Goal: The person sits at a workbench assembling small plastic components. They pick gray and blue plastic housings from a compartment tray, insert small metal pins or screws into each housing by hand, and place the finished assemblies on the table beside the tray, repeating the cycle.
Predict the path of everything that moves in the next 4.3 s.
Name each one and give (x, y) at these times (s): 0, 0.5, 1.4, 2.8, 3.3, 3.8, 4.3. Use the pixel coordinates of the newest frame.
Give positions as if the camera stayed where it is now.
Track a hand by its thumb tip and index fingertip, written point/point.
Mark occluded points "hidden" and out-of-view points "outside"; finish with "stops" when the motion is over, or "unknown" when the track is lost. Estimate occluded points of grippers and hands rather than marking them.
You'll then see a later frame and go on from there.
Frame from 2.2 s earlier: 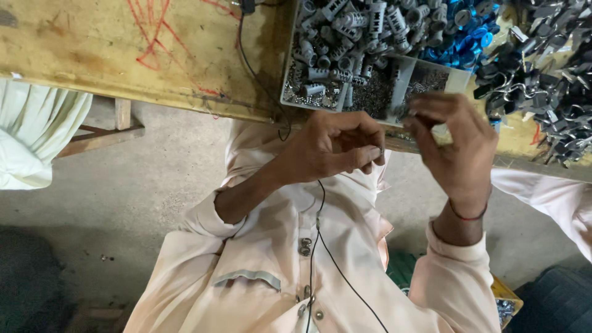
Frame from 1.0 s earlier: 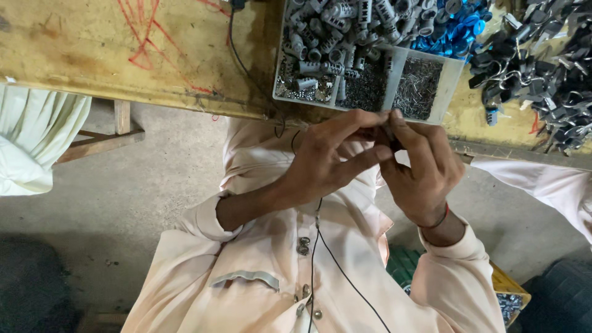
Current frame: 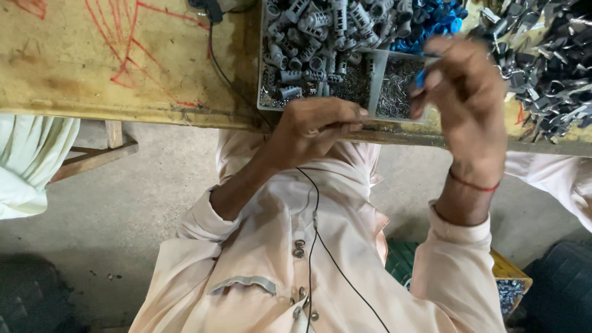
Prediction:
gray plastic cylinder housing: (371, 130) (368, 128) (361, 118) (362, 120) hidden hidden hidden
blue round cap: (421, 79) (373, 125) (371, 118) (372, 121) (391, 132) (412, 145) hidden
bunch of black-headed keys: (481, 76) (481, 76) (487, 76) (526, 129) (453, 178) (428, 188) hidden
left hand: (356, 130)/(360, 119) (354, 151)/(359, 142) (364, 125)/(374, 105) (367, 133)/(374, 113) (410, 167)/(439, 149) (410, 182)/(435, 162) (353, 122)/(362, 95)
right hand: (427, 85)/(422, 70) (380, 127)/(384, 123) (472, 94)/(503, 86) (535, 135)/(550, 129) (459, 159)/(491, 141) (436, 165)/(442, 144) unknown

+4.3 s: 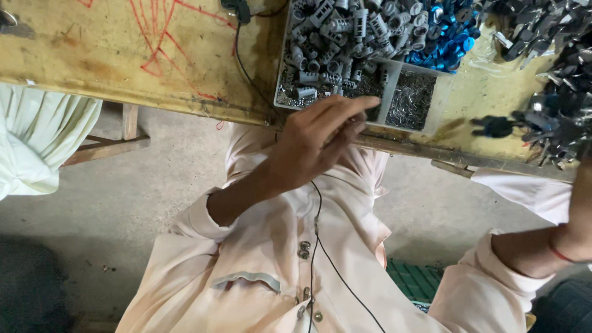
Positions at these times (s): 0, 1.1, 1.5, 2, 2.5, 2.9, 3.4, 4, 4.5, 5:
left hand: (362, 128)/(374, 103) (318, 105)/(322, 101) (320, 105)/(318, 105) (320, 110)/(325, 100) (330, 119)/(333, 105) (351, 121)/(353, 110) (373, 117)/(376, 103) (380, 127)/(386, 115) (371, 136)/(376, 134) (372, 123)/(373, 119)

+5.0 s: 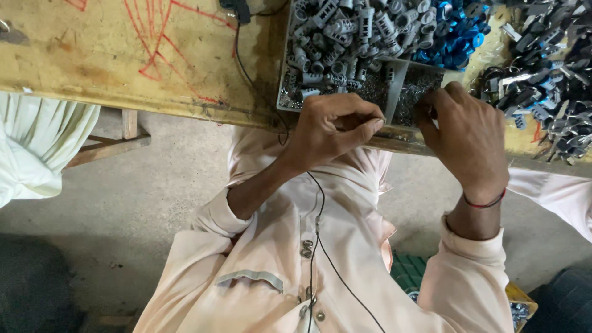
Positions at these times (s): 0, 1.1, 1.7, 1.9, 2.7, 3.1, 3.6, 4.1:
gray plastic cylinder housing: hidden hidden (393, 83) (398, 77) (380, 135) (375, 136) (380, 145) (377, 149)
left hand: (377, 123)/(378, 118) (363, 151)/(368, 144) (361, 153)/(365, 153) (362, 149)/(366, 147) (365, 139)/(362, 139) (368, 142)/(359, 140) (370, 147)/(365, 146) (369, 153)/(355, 152)
right hand: (419, 114)/(431, 110) (375, 150)/(382, 144) (387, 87)/(395, 72) (406, 85)/(408, 79) (396, 132)/(386, 121) (396, 138)/(383, 129) (395, 144)/(388, 133) (389, 145)/(383, 139)

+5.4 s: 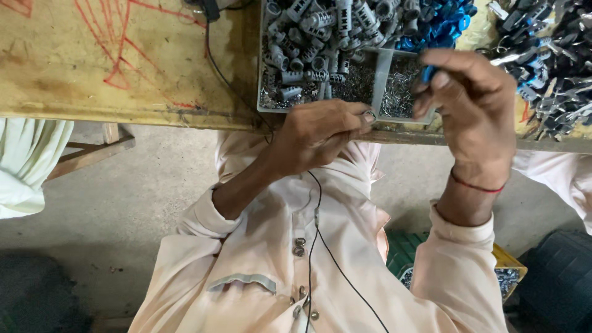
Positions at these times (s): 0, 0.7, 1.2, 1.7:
bunch of black-headed keys: (523, 72) (523, 72) (523, 72) (505, 78)
gray plastic cylinder housing: (368, 117) (378, 125) (376, 145) (356, 124)
blue round cap: (427, 75) (386, 122) (376, 124) (366, 127)
left hand: (361, 130)/(363, 124) (361, 142)/(368, 135) (373, 148)/(380, 129) (360, 132)/(369, 114)
right hand: (436, 73)/(433, 52) (395, 122)/(404, 116) (383, 141)/(391, 119) (447, 108)/(452, 86)

